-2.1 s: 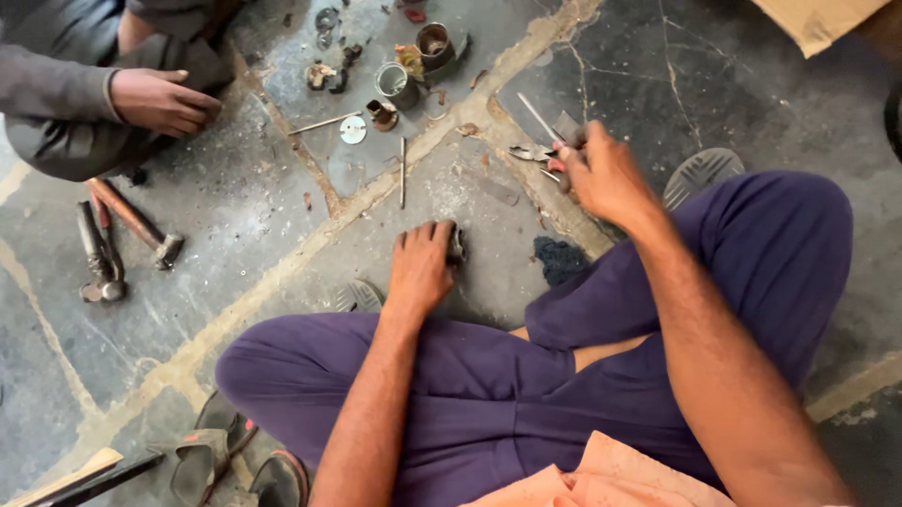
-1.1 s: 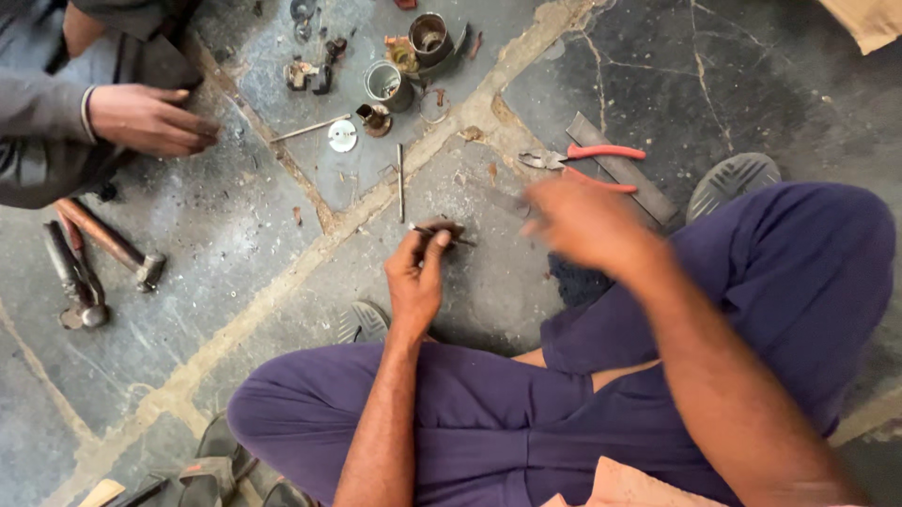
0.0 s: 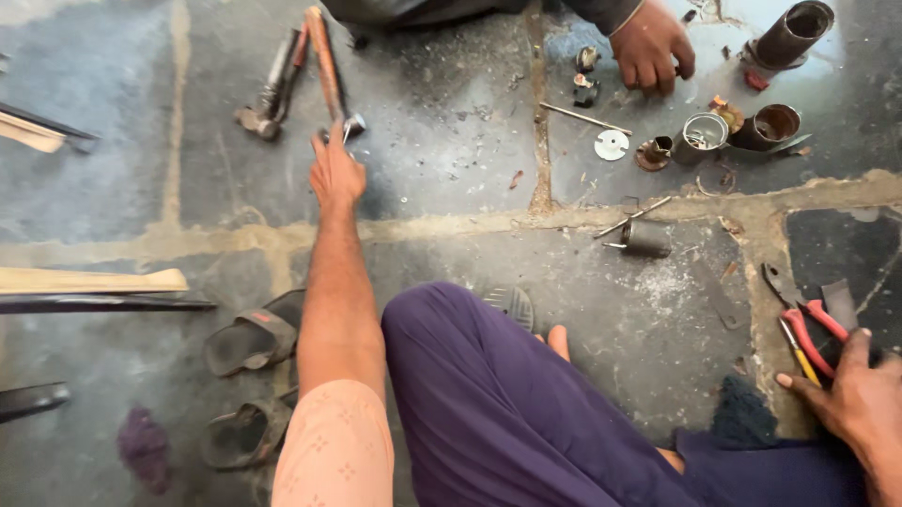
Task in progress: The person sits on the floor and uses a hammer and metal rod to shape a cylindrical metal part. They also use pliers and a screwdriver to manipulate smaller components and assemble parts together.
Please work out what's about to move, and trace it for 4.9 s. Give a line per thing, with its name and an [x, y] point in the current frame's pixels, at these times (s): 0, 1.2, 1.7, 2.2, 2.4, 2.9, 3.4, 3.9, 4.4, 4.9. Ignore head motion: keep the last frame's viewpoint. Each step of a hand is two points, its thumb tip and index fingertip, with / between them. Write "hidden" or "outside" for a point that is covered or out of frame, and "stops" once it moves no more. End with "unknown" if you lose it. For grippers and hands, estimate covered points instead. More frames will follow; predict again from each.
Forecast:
wooden-handled ball-peen hammer: [330, 77] outside outside outside outside [854, 380] [783, 366] [809, 355] stops
dark cylindrical metal part: [647, 238] [647, 238] [647, 238] [652, 258] [629, 265] [643, 282] [622, 294] [616, 294] [635, 301] [651, 306]
thin metal rod with flattened tip: hidden [861, 368] [769, 331] [759, 359] [755, 369] [748, 390] [682, 348] [675, 344] [683, 348] [637, 363]
left hand: [352, 160]/[337, 120] [884, 393]/[851, 376] [788, 273]/[812, 273] [663, 275]/[686, 217] [628, 292]/[648, 254] [650, 317]/[665, 264] [632, 316]/[641, 274] [627, 324]/[637, 271] [660, 333]/[658, 283] [675, 322]/[673, 292]
right hand: [781, 383]/[871, 336] [746, 374]/[812, 332] [790, 368]/[780, 342] [854, 384]/[859, 369] [874, 378]/[880, 368] [796, 340]/[803, 324] [741, 325]/[769, 324] [680, 365]/[668, 344] [723, 358]/[716, 336] [669, 378]/[669, 367]

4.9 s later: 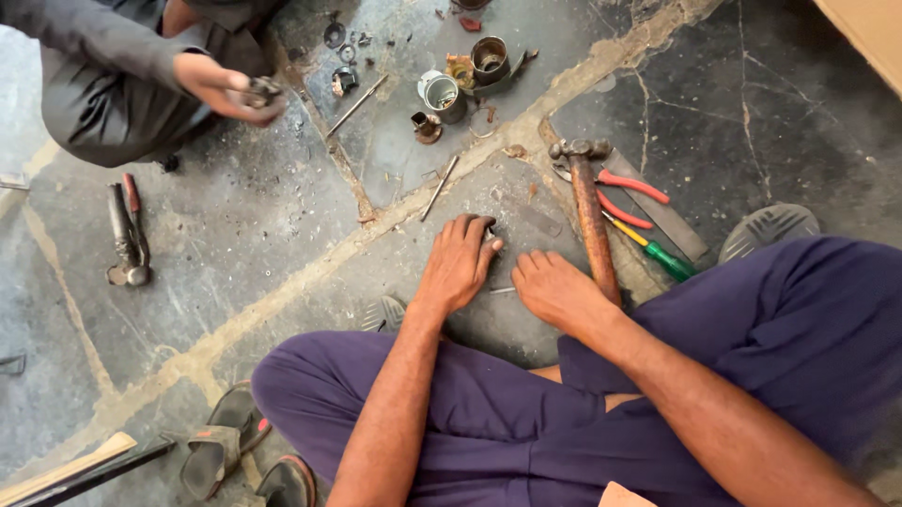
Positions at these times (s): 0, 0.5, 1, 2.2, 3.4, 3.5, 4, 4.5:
wooden-handled ball-peen hammer: [592, 218] [592, 218] [592, 218] [598, 234] [549, 261] [555, 255] [553, 252] [595, 260]
dark cylindrical metal part: [488, 237] [496, 237] [501, 247] [499, 256] [501, 261] [501, 253] stops
small dark metal punch: hidden [551, 193] [507, 227] [496, 239] [495, 243] [499, 239] [501, 233] [504, 240]
left hand: [499, 242]/[489, 217] [494, 233]/[498, 209] [503, 242]/[502, 223] [499, 247]/[499, 238] stops
right hand: [533, 288]/[530, 279] [536, 216]/[546, 191] [508, 237]/[513, 220] [586, 190]/[580, 193] [544, 284]/[547, 222] [546, 283]/[548, 220] [546, 285]/[556, 216] [572, 282]/[604, 216]

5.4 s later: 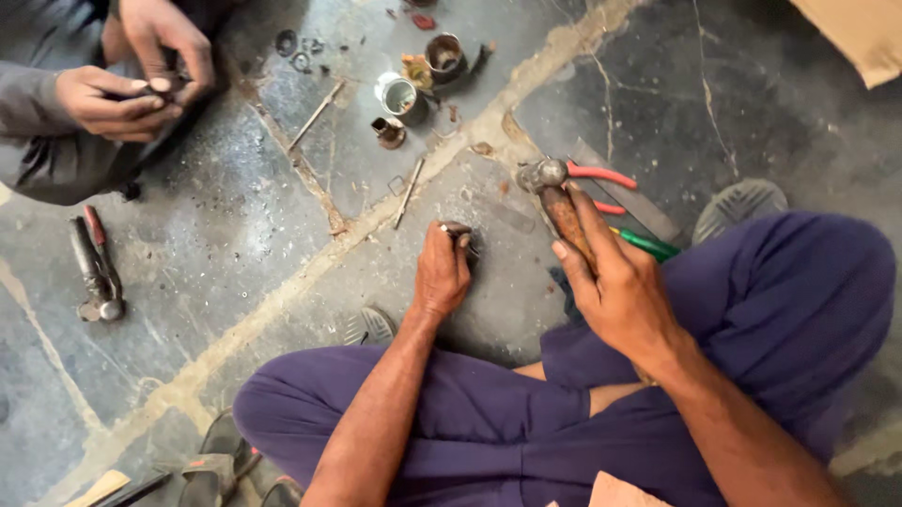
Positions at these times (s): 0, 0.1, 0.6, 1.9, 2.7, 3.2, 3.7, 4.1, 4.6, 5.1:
wooden-handled ball-peen hammer: [575, 237] [574, 242] [554, 252] [502, 254] [500, 253] [502, 245] [555, 237] [584, 234] [576, 241] [561, 243]
small dark metal punch: [454, 231] [454, 242] [456, 248] hidden hidden [469, 239] [466, 242] [453, 248] [454, 255] [458, 247]
right hand: [558, 253]/[576, 193] [558, 255]/[576, 194] [539, 273]/[551, 209] [504, 279]/[495, 211] [504, 276]/[497, 207] [507, 275]/[495, 198] [538, 245]/[550, 182] [563, 240]/[579, 175] [555, 253]/[568, 191] [546, 258]/[558, 196]

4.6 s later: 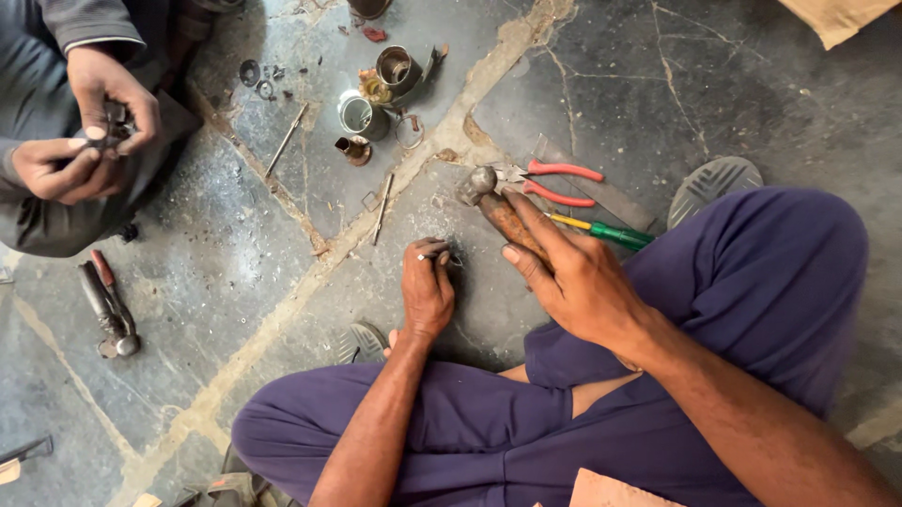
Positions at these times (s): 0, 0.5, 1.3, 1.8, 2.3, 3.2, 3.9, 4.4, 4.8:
wooden-handled ball-peen hammer: [528, 239] [514, 242] [477, 263] [468, 263] [582, 219] [516, 241] [507, 288] [585, 245] [581, 257]
dark cylindrical metal part: [451, 262] [454, 261] [463, 249] [460, 260] [460, 261] [460, 258] [468, 252] [463, 264] [451, 269]
small dark metal punch: [430, 258] [432, 250] [455, 234] [444, 246] [434, 258] [444, 249] [460, 241] [438, 258] [414, 254]
left hand: [440, 255]/[441, 247] [443, 251]/[442, 243] [459, 243]/[449, 239] [455, 251]/[450, 238] [447, 255]/[448, 246] [452, 253]/[453, 245] [463, 251]/[456, 246] [445, 250]/[444, 242] [426, 251]/[426, 245]
right hand: [509, 253]/[515, 190] [501, 258]/[505, 196] [467, 279]/[456, 205] [474, 291]/[457, 227] [557, 210]/[570, 147] [507, 263]/[507, 197] [490, 304]/[489, 231] [557, 216]/[553, 166] [556, 233]/[553, 175]

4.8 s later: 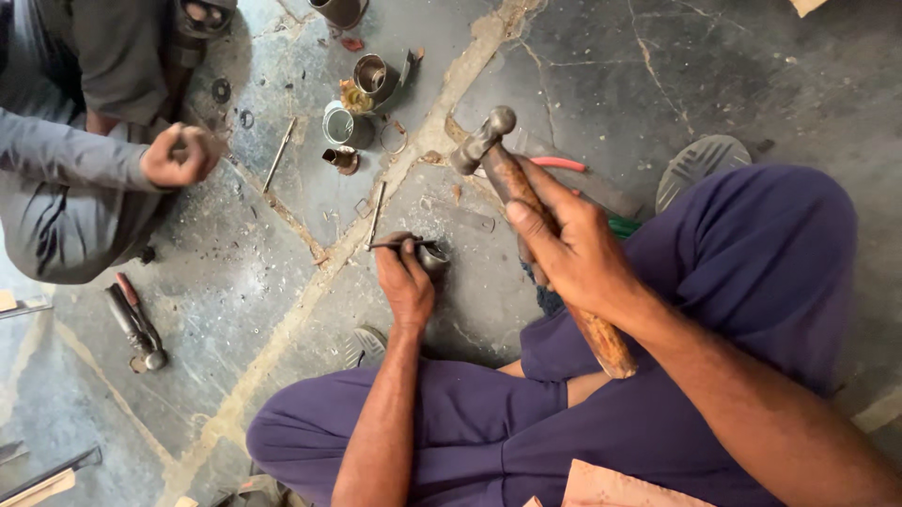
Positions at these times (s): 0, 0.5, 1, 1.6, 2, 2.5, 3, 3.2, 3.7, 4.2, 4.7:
wooden-handled ball-peen hammer: [540, 232] [534, 238] [531, 239] [475, 246] [459, 265] [464, 258] [442, 261] [455, 264] [530, 237] [522, 242] [534, 249]
dark cylindrical metal part: [433, 258] [432, 266] [434, 262] [437, 258] [441, 243] [442, 242] [441, 244] [443, 242] [444, 256] [439, 276] [426, 269]
small dark metal punch: [395, 245] [403, 246] [405, 243] [419, 246] [435, 230] [441, 230] [440, 229] [440, 228] [412, 242] [414, 276] hidden
left hand: [406, 241]/[406, 236] [414, 247]/[414, 242] [418, 246]/[418, 240] [429, 247]/[424, 241] [439, 245]/[431, 239] [440, 246]/[433, 238] [437, 245]/[430, 237] [438, 245]/[432, 238] [428, 246]/[427, 240] [423, 268]/[423, 257] [404, 244]/[401, 228]
right hand: [511, 210]/[508, 154] [503, 215]/[503, 160] [502, 217]/[506, 163] [471, 267]/[464, 201] [450, 288]/[438, 222] [446, 279]/[434, 223] [452, 282]/[436, 223] [451, 287]/[441, 225] [505, 231]/[510, 175] [499, 231]/[507, 170] [506, 228]/[515, 172]

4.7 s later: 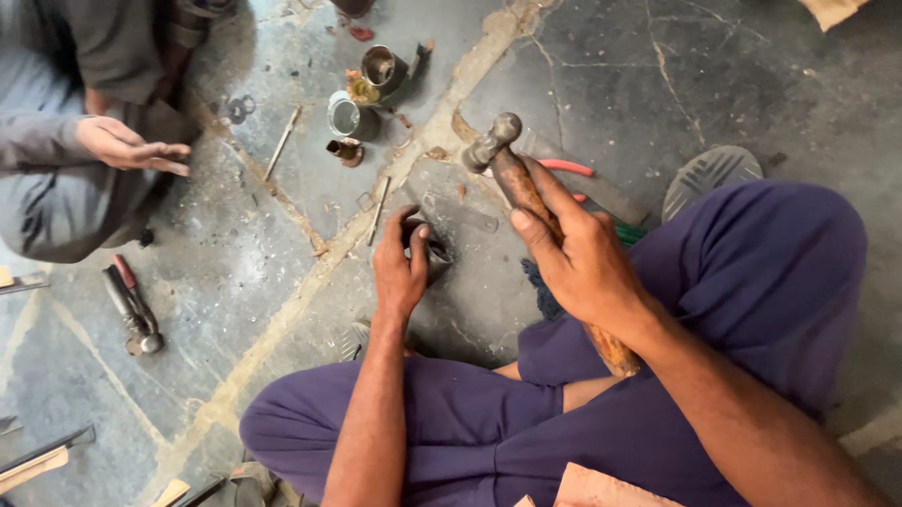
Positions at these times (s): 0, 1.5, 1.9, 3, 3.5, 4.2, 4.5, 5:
wooden-handled ball-peen hammer: [547, 237] [548, 230] [552, 232] [509, 244] [532, 224] [557, 212] [573, 208] [573, 225]
dark cylindrical metal part: [434, 253] [405, 231] [432, 254] [462, 256] [460, 250] [456, 255] [458, 252] [459, 244]
short steel rod: [379, 211] hidden [510, 169] [476, 215] hidden hidden hidden hidden
left hand: [412, 227]/[410, 211] [425, 224]/[390, 184] [442, 270]/[416, 235] [475, 254]/[464, 230] [462, 240]/[460, 230] [458, 243]/[451, 234] stops
right hand: [518, 214]/[530, 156] [501, 220]/[512, 185] [517, 198]/[521, 192] [475, 244]/[492, 210] [493, 211]/[504, 184] [521, 187]/[535, 162] [549, 169]/[561, 142] [535, 195]/[544, 163]

